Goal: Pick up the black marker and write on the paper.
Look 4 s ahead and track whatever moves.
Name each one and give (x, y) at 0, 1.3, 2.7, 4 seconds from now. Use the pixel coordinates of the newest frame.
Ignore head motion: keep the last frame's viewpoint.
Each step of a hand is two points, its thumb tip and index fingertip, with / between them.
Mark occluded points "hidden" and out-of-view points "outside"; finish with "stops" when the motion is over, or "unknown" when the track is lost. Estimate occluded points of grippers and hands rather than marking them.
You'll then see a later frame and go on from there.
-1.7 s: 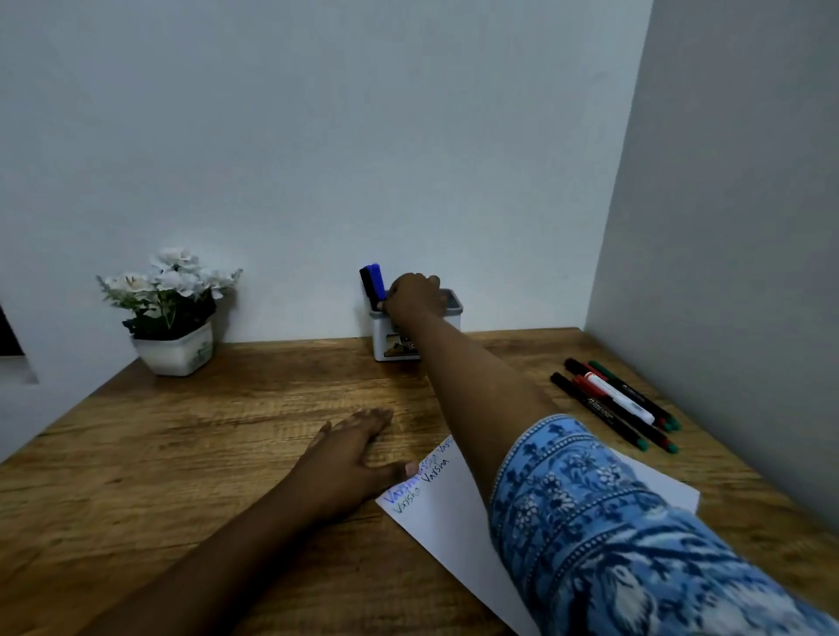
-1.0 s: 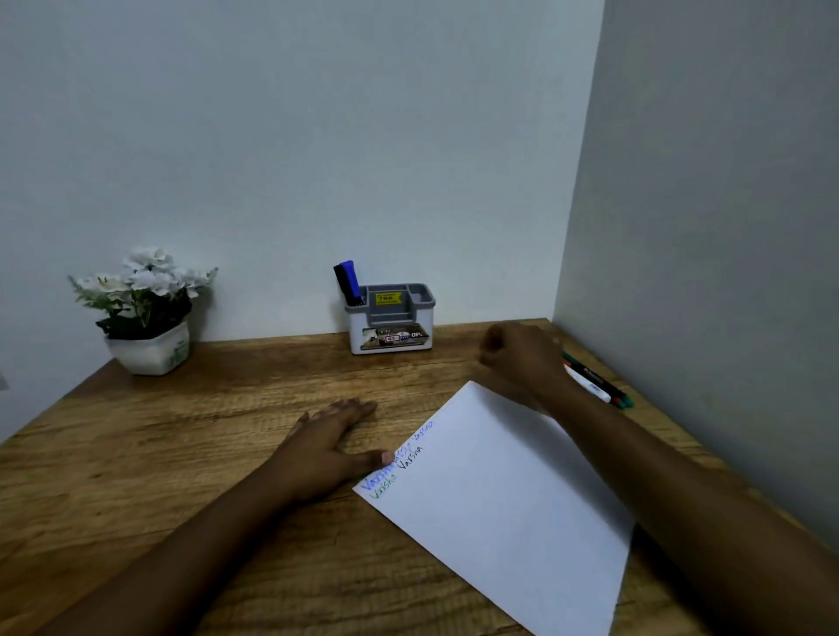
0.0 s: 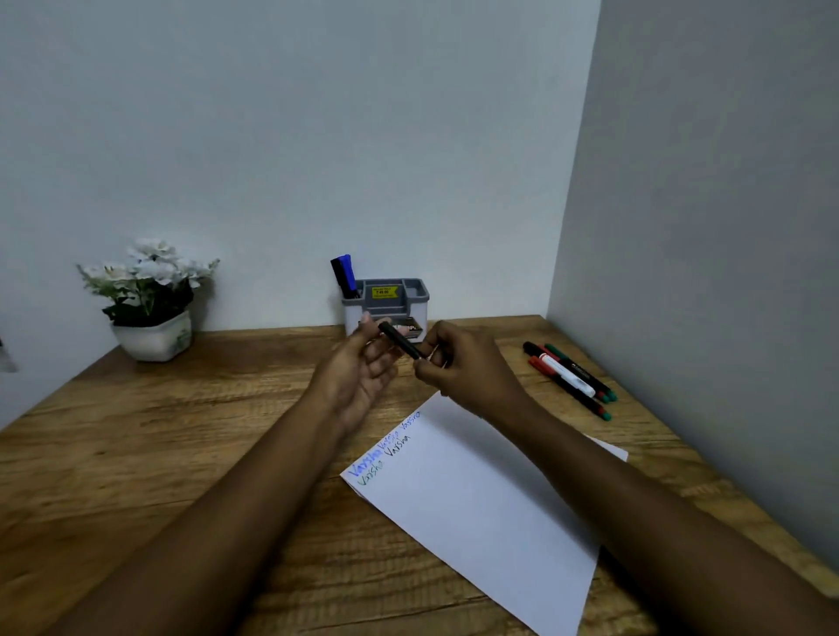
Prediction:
thin black marker with green end: (422, 358) (455, 352) (459, 388) (459, 385)
slim black marker cap: (393, 334) (320, 338) hidden hidden
left hand: (378, 318)/(395, 319) (317, 310)/(334, 296) (344, 453)/(392, 447) (343, 453)/(394, 446)
right hand: (417, 369)/(423, 359) (435, 327)/(426, 318) (430, 408)/(425, 413) (428, 412)/(422, 416)

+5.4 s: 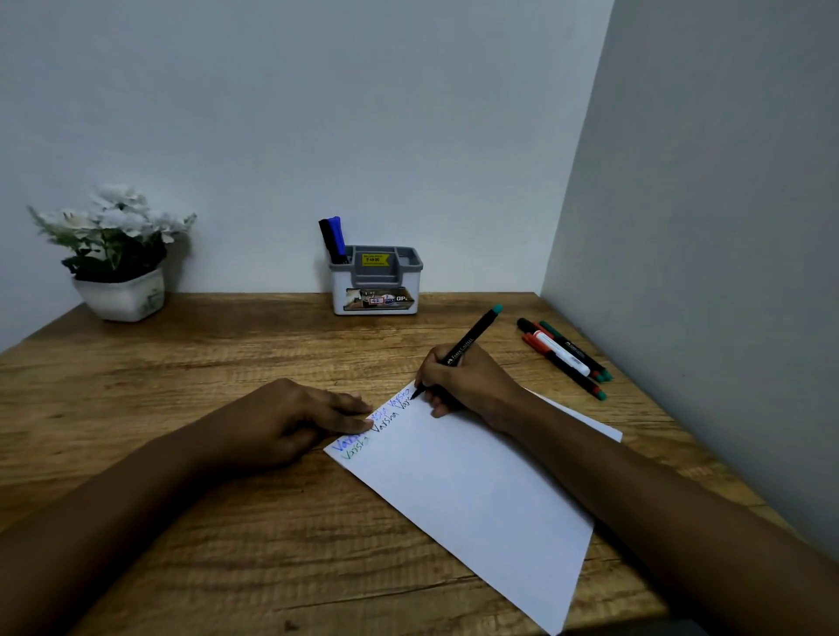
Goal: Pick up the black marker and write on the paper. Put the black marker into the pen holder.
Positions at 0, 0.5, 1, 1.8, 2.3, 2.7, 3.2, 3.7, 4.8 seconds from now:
thin black marker with green end: (458, 351) (460, 350) (462, 348) (490, 316) (473, 323) (464, 324) (453, 326) (476, 260) (414, 239)
slim black marker cap: hidden hidden hidden (365, 323) (385, 325) (394, 325) (400, 320) (490, 218) (418, 224)
left hand: (327, 426)/(380, 418) (325, 425)/(381, 418) (325, 425)/(382, 419) (357, 315)/(359, 293) (374, 319)/(381, 303) (379, 317)/(387, 301) (393, 315)/(401, 296) (402, 407)/(390, 357) (402, 395)/(386, 352)
right hand: (420, 377)/(416, 384) (421, 373)/(421, 381) (424, 369)/(428, 378) (452, 322)/(447, 315) (455, 310)/(454, 315) (444, 311)/(449, 325) (432, 315)/(432, 317) (471, 261)/(470, 253) (422, 252)/(438, 247)

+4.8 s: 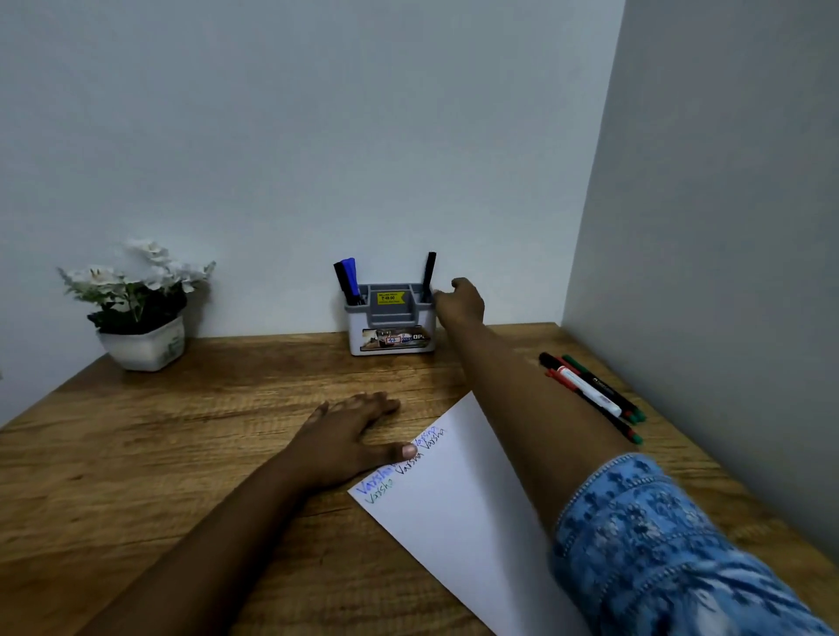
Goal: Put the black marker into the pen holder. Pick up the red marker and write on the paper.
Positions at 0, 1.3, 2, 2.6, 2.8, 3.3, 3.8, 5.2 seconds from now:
thin red marker with black barrel: (595, 408) (453, 398) (439, 395) (512, 376) (511, 362) (496, 390) (484, 393) (487, 386)
red marker cap: (560, 379) (405, 377) (389, 380) (414, 409) (425, 466) (411, 475) stops
left hand: (423, 450)/(404, 397) (408, 361)/(427, 348) (379, 358)/(403, 352) (427, 411)/(440, 400) (432, 460)/(462, 437) (416, 485)/(444, 454) (408, 483)/(441, 456) (408, 481)/(437, 455)
right hand: (437, 290)/(453, 282) (426, 398)/(432, 390) (409, 395)/(416, 390) (498, 346)/(480, 336) (490, 361)/(479, 334) (451, 415)/(442, 416) (447, 420)/(441, 424) (452, 414)/(446, 420)

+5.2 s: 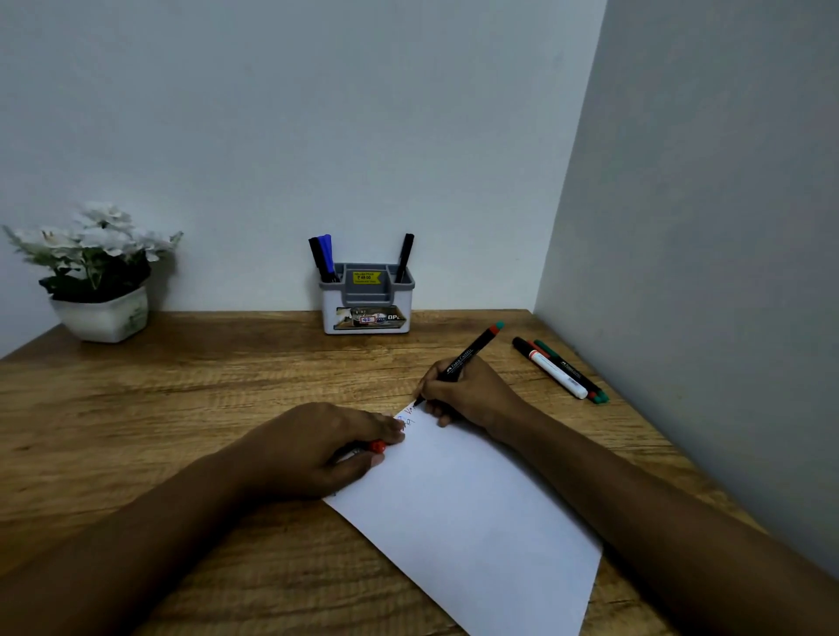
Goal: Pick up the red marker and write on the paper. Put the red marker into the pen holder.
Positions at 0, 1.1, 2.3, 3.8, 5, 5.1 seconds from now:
thin red marker with black barrel: (459, 363) (469, 359) (467, 336) (475, 299) (393, 267) (393, 267)
red marker cap: (376, 447) (376, 447) (345, 365) (443, 288) (395, 255) (395, 255)
left hand: (377, 452)/(408, 430) (377, 454)/(406, 431) (348, 370)/(357, 349) (377, 432)/(366, 380) stops
right hand: (424, 391)/(418, 396) (429, 383)/(430, 391) (448, 334)/(425, 334) (493, 263)/(450, 283) (415, 269)/(422, 257) (428, 269)/(429, 257)

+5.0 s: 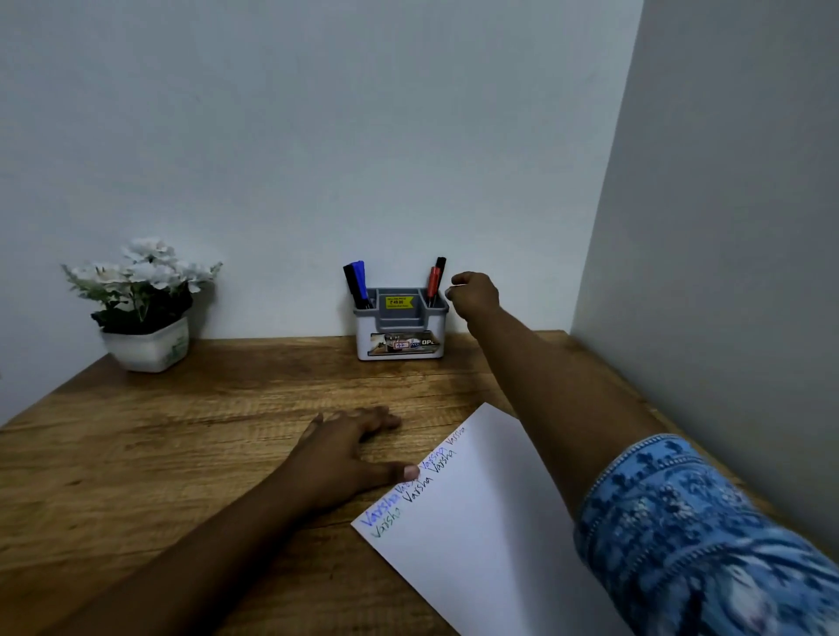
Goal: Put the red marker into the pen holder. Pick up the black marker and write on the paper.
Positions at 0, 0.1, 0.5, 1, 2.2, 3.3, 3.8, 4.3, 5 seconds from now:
white-barrelled black whiteboard marker: (601, 399) (601, 399) (601, 399) (579, 402) (412, 410) (534, 345) (514, 400) stops
thick black marker cap: (567, 375) (567, 375) (567, 375) (558, 377) (379, 389) (413, 453) (416, 476) stops
left hand: (424, 470)/(406, 413) (424, 468)/(407, 413) (427, 477)/(408, 417) (424, 479)/(410, 418) (366, 370)/(385, 365) (413, 458)/(441, 436) (417, 481)/(453, 470) stops
right hand: (448, 294)/(454, 281) (462, 294)/(462, 281) (559, 348)/(555, 354) (565, 377)/(589, 387) (399, 415)/(420, 422) (518, 349)/(491, 341) (472, 420)/(471, 419) (470, 427)/(471, 433) (476, 422)/(481, 429)

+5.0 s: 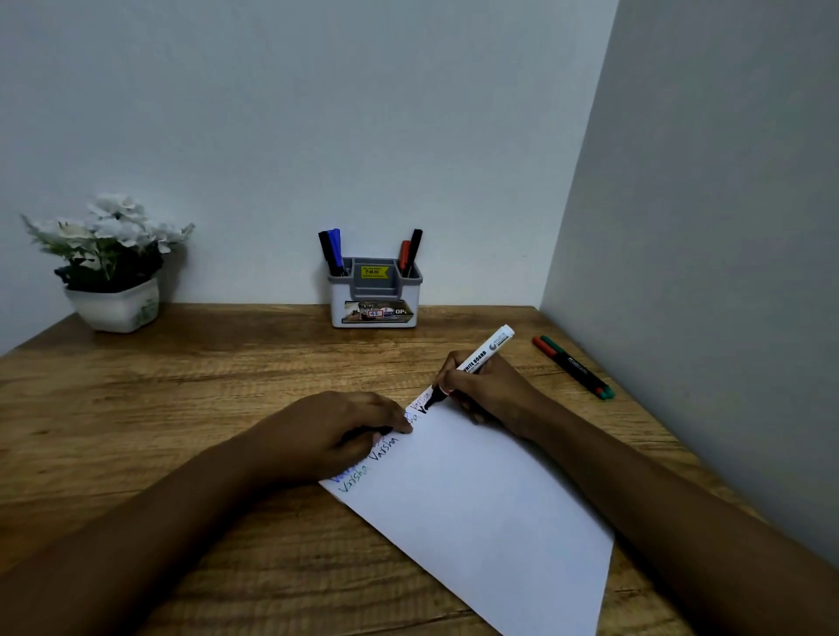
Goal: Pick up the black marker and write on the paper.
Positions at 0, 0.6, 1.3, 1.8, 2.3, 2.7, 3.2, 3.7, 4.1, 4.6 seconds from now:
white-barrelled black whiteboard marker: (472, 363) (476, 361) (479, 360) (481, 357) (499, 347) (483, 321) (437, 344) (435, 346) (433, 361) (465, 222)
thick black marker cap: (381, 430) (380, 430) (381, 430) (381, 430) (383, 418) (358, 346) (381, 353) (384, 354) (376, 353) (484, 189)
left hand: (381, 433)/(415, 425) (380, 434)/(415, 425) (379, 436)/(414, 425) (382, 434)/(417, 424) (387, 425)/(414, 410) (359, 354)/(360, 330) (369, 362)/(373, 338) (378, 369)/(380, 338) (367, 359)/(372, 325) (401, 427)/(374, 364)
right hand: (443, 383)/(446, 389) (446, 379)/(449, 386) (450, 375)/(452, 384) (454, 370)/(459, 379) (472, 354)/(471, 360) (446, 325)/(452, 322) (430, 336)/(424, 341) (429, 325)/(421, 349) (453, 346)/(439, 362) (443, 250)/(455, 237)

